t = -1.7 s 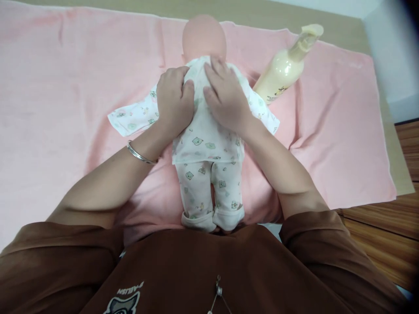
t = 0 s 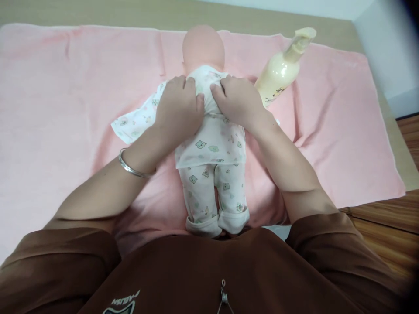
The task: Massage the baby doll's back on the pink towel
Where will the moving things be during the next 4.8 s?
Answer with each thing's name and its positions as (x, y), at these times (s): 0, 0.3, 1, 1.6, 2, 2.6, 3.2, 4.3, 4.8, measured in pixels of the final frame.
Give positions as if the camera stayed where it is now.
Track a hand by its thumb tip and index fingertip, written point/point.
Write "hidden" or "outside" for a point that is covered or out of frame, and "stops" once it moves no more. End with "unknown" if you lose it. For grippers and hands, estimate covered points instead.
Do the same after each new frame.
left hand: (205, 94)/(206, 97) (208, 86)/(200, 96) (203, 80)/(198, 94) (203, 82)/(197, 81) (203, 89)/(198, 85) (193, 87)/(196, 95) (201, 88)/(205, 90) unknown
right hand: (211, 82)/(214, 96) (198, 97)/(205, 102) (205, 94)/(212, 91) (206, 83)/(215, 87) (206, 83)/(216, 88) (202, 94)/(206, 95) (208, 93)/(211, 96) (210, 92)/(210, 95) (206, 82)/(215, 88)

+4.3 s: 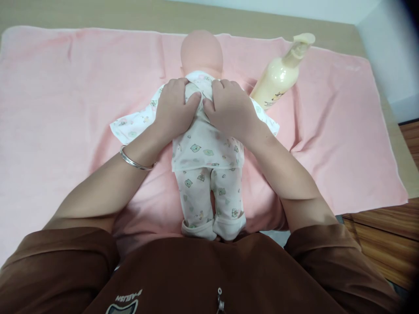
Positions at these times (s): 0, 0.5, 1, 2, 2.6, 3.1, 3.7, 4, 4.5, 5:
right hand: (208, 97)/(209, 99) (205, 87)/(214, 92) (203, 86)/(212, 92) (205, 97)/(214, 91) (205, 91)/(216, 94) (204, 93)/(213, 98) (204, 88)/(216, 91) (204, 88)/(217, 92) (206, 100)/(214, 100) (206, 98)/(211, 96)

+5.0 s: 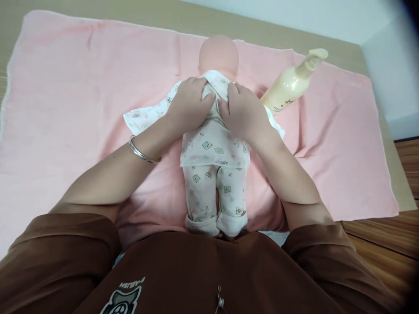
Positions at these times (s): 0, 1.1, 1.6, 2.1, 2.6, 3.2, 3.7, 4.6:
left hand: (209, 97)/(207, 101) (215, 94)/(213, 87) (215, 103)/(223, 95) (218, 95)/(211, 84) (217, 94)/(209, 84) (215, 95)/(211, 85) (214, 91)/(210, 82) (218, 89)/(213, 83)
right hand: (220, 98)/(224, 97) (220, 97)/(223, 102) (221, 95)/(224, 93) (218, 98)/(222, 98) (220, 90)/(226, 94) (226, 102)/(220, 78) (222, 106)/(212, 84) (217, 108)/(215, 83)

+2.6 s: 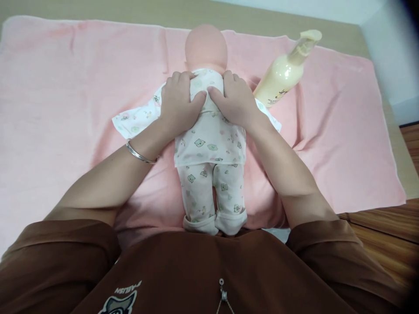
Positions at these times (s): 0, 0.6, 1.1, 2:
right hand: (209, 85)/(216, 89) (216, 97)/(208, 72) (212, 102)/(200, 78) (207, 104)/(204, 78)

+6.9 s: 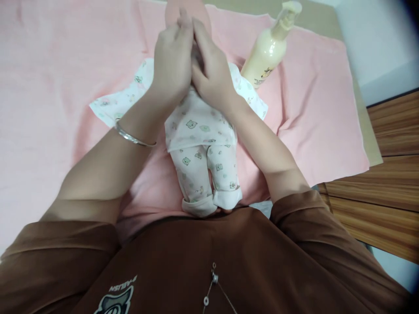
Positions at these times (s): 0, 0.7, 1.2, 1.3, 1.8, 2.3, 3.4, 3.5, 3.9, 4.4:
left hand: (187, 11)/(196, 46) (170, 70)/(181, 61) (169, 71)/(181, 58) (167, 72)/(180, 59) (169, 62)/(182, 61) (176, 55)/(181, 60) (181, 73)/(191, 81) (178, 64)/(185, 68) (188, 80)/(191, 76) (179, 65)/(181, 69)

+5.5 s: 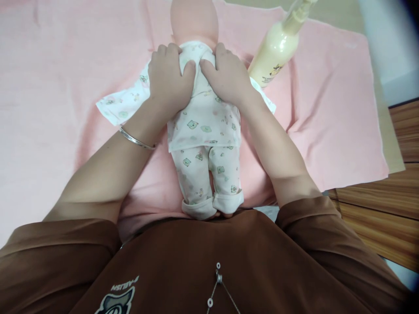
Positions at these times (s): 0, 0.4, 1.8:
left hand: (187, 65)/(187, 55) (185, 68)/(185, 58) (182, 56)/(179, 76)
right hand: (204, 60)/(206, 67) (205, 60)/(207, 63) (202, 59)/(215, 69)

